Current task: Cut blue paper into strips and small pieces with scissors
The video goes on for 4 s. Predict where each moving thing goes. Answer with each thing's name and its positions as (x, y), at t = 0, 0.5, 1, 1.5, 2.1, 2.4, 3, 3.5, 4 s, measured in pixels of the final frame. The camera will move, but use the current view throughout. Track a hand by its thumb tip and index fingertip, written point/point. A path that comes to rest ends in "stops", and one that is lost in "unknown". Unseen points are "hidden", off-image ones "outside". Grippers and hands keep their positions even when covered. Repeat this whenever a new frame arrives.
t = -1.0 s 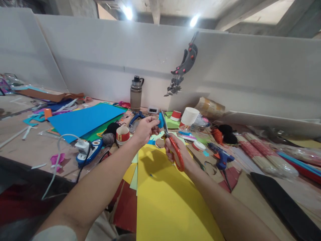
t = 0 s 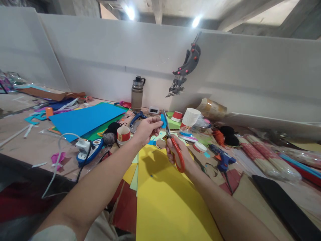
red-handled scissors: (172, 141) (171, 141) (170, 141) (170, 141) (170, 141) (181, 132) (184, 130) (182, 132) (171, 140)
left hand: (165, 122)/(162, 121) (164, 121)/(161, 123) (163, 121)/(159, 123) (163, 121)/(159, 123) (163, 121)/(159, 123) (166, 122)/(161, 124) (172, 131)/(171, 133) (166, 124)/(162, 126) (159, 119)/(156, 120)
right hand: (166, 140)/(166, 142) (165, 141)/(166, 144) (164, 141)/(165, 145) (163, 141)/(165, 145) (164, 139)/(166, 146) (174, 132)/(175, 131) (174, 135)/(179, 130) (175, 133)/(176, 129) (166, 141)/(164, 142)

